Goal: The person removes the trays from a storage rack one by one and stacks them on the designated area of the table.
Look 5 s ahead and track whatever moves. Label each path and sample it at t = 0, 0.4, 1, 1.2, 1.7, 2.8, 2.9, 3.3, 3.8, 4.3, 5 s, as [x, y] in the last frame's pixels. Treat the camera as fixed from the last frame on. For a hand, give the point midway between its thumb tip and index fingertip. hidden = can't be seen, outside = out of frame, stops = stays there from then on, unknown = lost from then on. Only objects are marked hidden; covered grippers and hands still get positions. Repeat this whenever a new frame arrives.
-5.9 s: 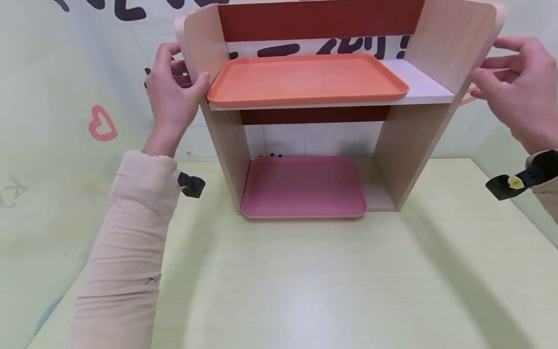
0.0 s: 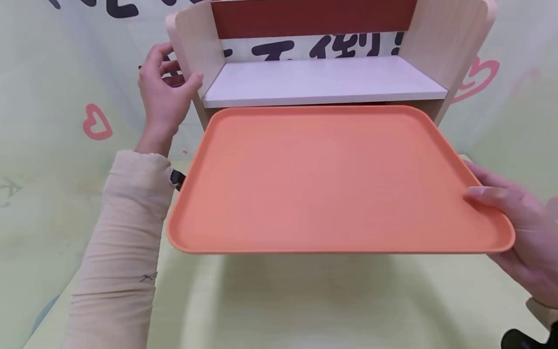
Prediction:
orange tray: [330, 174] [342, 199] [332, 239] [327, 250] [325, 263] [321, 271] [320, 271] [319, 266] [316, 263] stops
right hand: [454, 173] [433, 203] [409, 237] [403, 243] [397, 259] [385, 267] [385, 268] [383, 265] [379, 259] [378, 260] [380, 242]

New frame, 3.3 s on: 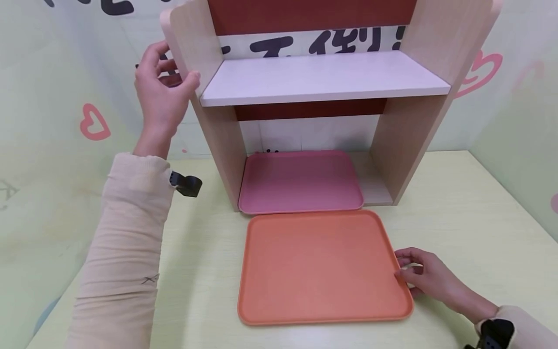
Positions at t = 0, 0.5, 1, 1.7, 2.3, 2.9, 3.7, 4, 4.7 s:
right hand: [385, 264] [381, 258] [380, 259] [382, 241] [361, 209] [347, 192] [349, 184] stops

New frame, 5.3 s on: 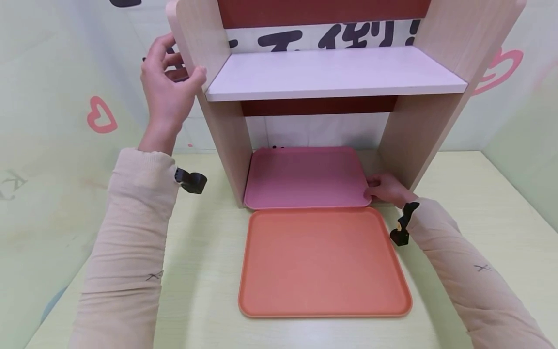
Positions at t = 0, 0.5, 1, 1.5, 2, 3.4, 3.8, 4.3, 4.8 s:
pink tray: [307, 177] [309, 178] [309, 178] [308, 179] [309, 179] [322, 191] [322, 209] [319, 226] [320, 237]
right hand: [354, 189] [357, 188] [356, 188] [355, 186] [356, 185] [382, 197] [385, 211] [387, 227] [390, 238]

